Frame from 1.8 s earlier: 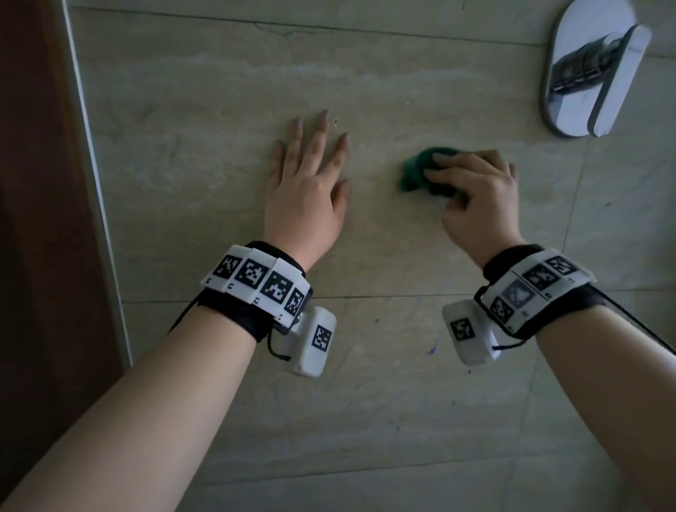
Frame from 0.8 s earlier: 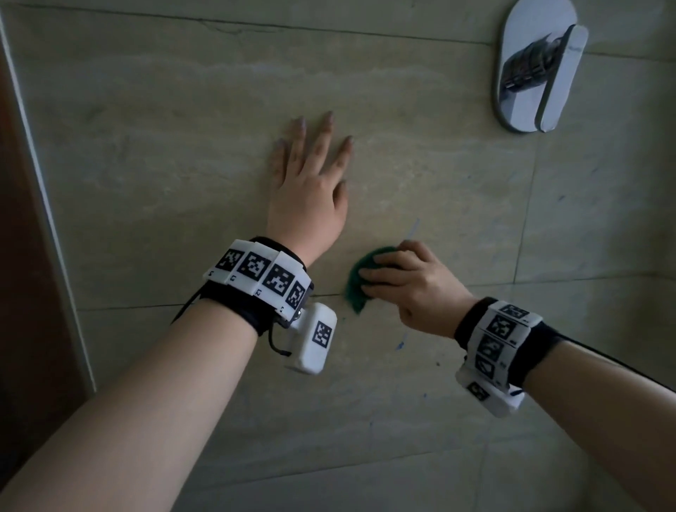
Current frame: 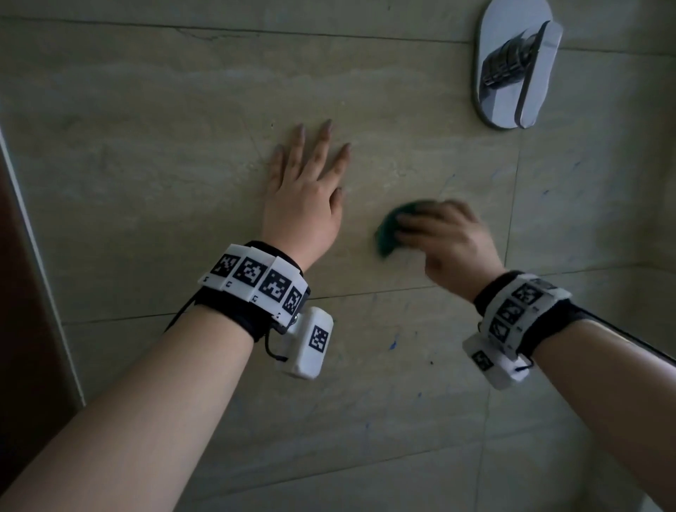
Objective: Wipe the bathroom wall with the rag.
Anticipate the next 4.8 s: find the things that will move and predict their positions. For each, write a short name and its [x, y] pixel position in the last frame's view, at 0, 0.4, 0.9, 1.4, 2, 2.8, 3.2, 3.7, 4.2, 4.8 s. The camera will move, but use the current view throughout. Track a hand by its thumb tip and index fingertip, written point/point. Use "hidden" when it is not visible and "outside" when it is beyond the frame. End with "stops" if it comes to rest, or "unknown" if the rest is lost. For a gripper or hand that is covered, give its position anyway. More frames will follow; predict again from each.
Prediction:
green rag: [397, 224] [378, 264] [501, 167] [456, 172] [441, 136] [466, 197] [430, 218] [433, 222] [505, 221] [466, 244]
left hand: [339, 184]/[347, 139] [345, 181]/[352, 135] [386, 151]/[389, 103] [391, 154]/[393, 104] [392, 158]/[394, 108] [393, 175]/[396, 125] [393, 180]/[397, 130] [386, 198]/[393, 147] [384, 199]/[393, 150] [379, 214]/[389, 166]
right hand: [430, 235]/[400, 234] [404, 276]/[379, 273] [494, 205]/[496, 163] [482, 209]/[453, 176] [462, 187]/[444, 144] [491, 249]/[473, 209] [448, 266]/[437, 230] [438, 280]/[429, 238] [503, 269]/[504, 227] [474, 291]/[459, 264]

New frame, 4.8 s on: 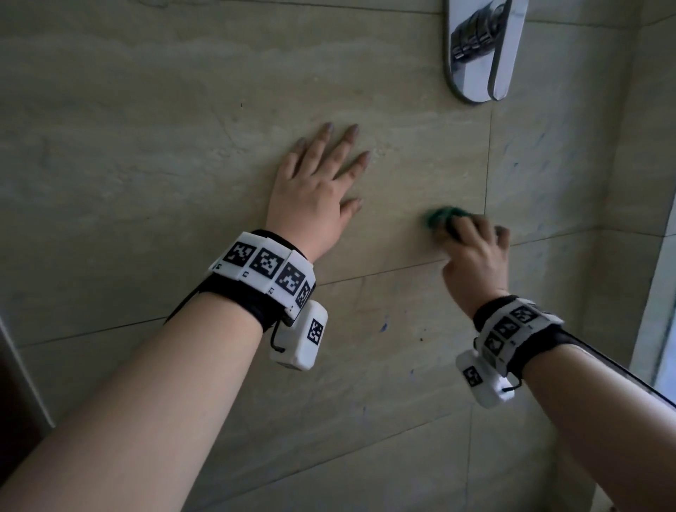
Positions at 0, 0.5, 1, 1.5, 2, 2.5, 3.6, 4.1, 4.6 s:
green rag: [447, 220] [355, 270] [454, 239] [441, 247] [452, 203] [489, 168] [517, 91] [530, 90] [525, 113]
left hand: [362, 195]/[369, 144] [360, 204]/[368, 151] [359, 208]/[366, 157] [357, 210]/[368, 160] [396, 202]/[408, 146] [454, 175]/[457, 118] [477, 158]/[430, 98] [479, 166]/[442, 95] [477, 169]/[442, 95]
right hand: [458, 265]/[441, 240] [369, 282]/[348, 280] [463, 282]/[454, 261] [461, 291]/[438, 267] [466, 245]/[448, 217] [513, 202]/[481, 181] [530, 133]/[521, 102] [549, 116]/[529, 91] [551, 144]/[518, 128]

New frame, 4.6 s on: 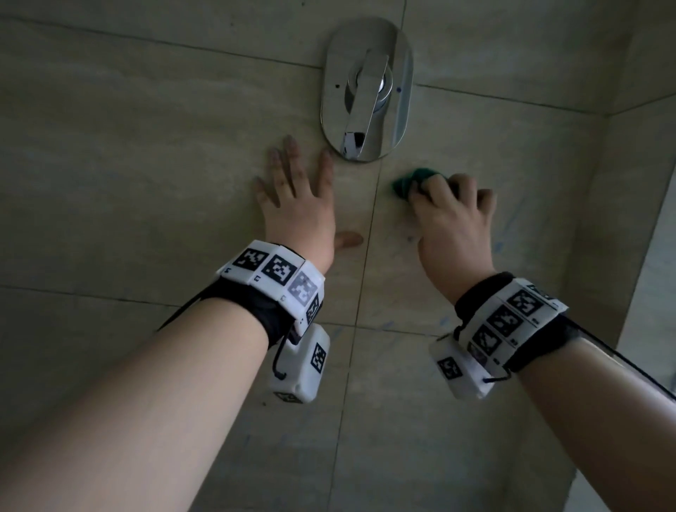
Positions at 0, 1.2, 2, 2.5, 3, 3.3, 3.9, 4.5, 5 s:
green rag: [418, 183] [419, 217] [429, 236] [388, 278] [419, 246] [491, 207] [457, 246] [514, 137] [558, 164]
left hand: [363, 232]/[321, 146] [363, 232]/[320, 146] [363, 235]/[319, 146] [362, 235]/[320, 147] [359, 235]/[321, 148] [364, 231]/[372, 169] [414, 232]/[425, 164] stops
right hand: [438, 222]/[419, 199] [440, 248]/[416, 227] [442, 268]/[427, 247] [406, 297]/[384, 281] [444, 276]/[418, 248] [507, 252]/[490, 209] [479, 288]/[459, 267] [522, 189]/[515, 144] [549, 209]/[557, 184]

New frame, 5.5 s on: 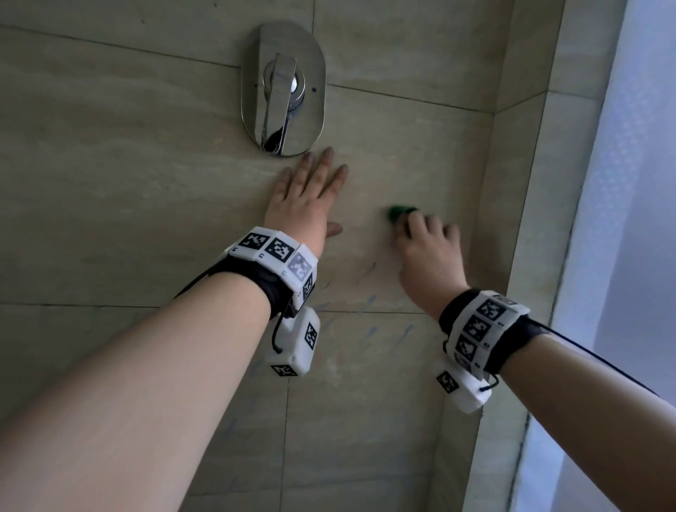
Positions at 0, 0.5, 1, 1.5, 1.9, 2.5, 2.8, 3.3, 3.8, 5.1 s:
green rag: [401, 215] [453, 181] [441, 202] [384, 226] [390, 229] [365, 258] [385, 228] [415, 210] [436, 219] [430, 282]
right hand: [416, 256]/[412, 241] [449, 220]/[458, 198] [448, 249]/[451, 226] [396, 247]/[387, 235] [402, 263]/[394, 249] [383, 284]/[367, 271] [401, 254]/[383, 234] [431, 249]/[418, 214] [444, 254]/[437, 224] [432, 316]/[432, 319]

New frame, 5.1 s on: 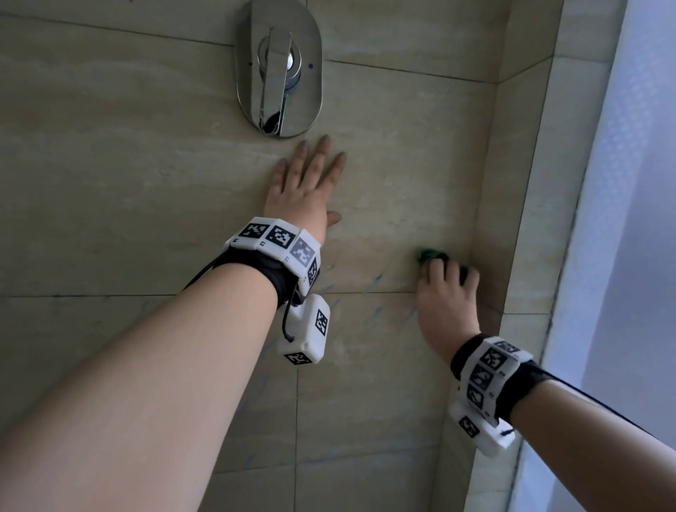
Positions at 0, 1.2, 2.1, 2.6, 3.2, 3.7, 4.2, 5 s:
green rag: [435, 260] [373, 262] [375, 267] [356, 276] [343, 241] [313, 272] [299, 280] [352, 282]
left hand: [337, 211]/[341, 148] [335, 213]/[341, 152] [298, 243]/[296, 188] [296, 246]/[296, 189] [293, 250]/[297, 192] stops
right hand: [438, 294]/[438, 297] [394, 302]/[384, 273] [377, 333]/[380, 306] [367, 339]/[368, 319] [350, 313]/[348, 283] [339, 325]/[334, 305] [338, 321]/[324, 299] [383, 332]/[366, 292]

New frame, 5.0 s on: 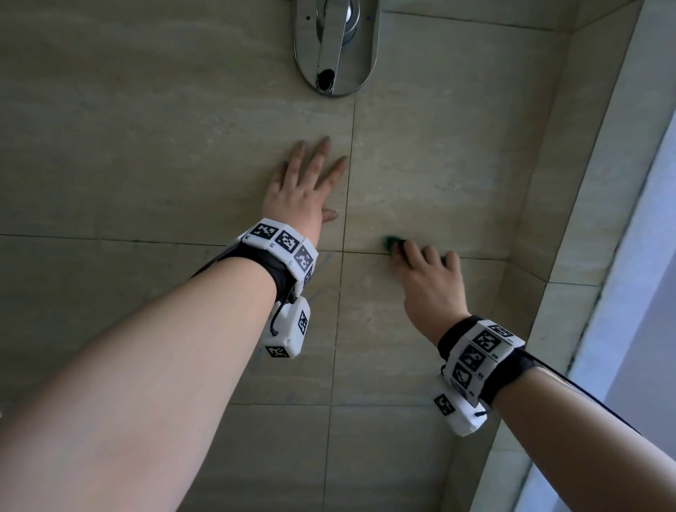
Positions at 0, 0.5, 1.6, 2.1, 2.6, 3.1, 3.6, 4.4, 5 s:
green rag: [394, 244] [433, 251] [490, 236] [471, 268] [456, 274] [467, 261] [476, 264] [479, 324] [434, 290]
left hand: [334, 211]/[343, 152] [333, 212]/[342, 153] [359, 216]/[368, 165] [405, 227]/[409, 164] stops
right hand: [421, 293]/[407, 255] [430, 306]/[434, 255] [463, 276]/[493, 232] [457, 309]/[468, 262] [451, 317]/[456, 267] [451, 300]/[471, 254] [456, 302]/[479, 258] [443, 356]/[482, 324] [425, 336]/[434, 290]

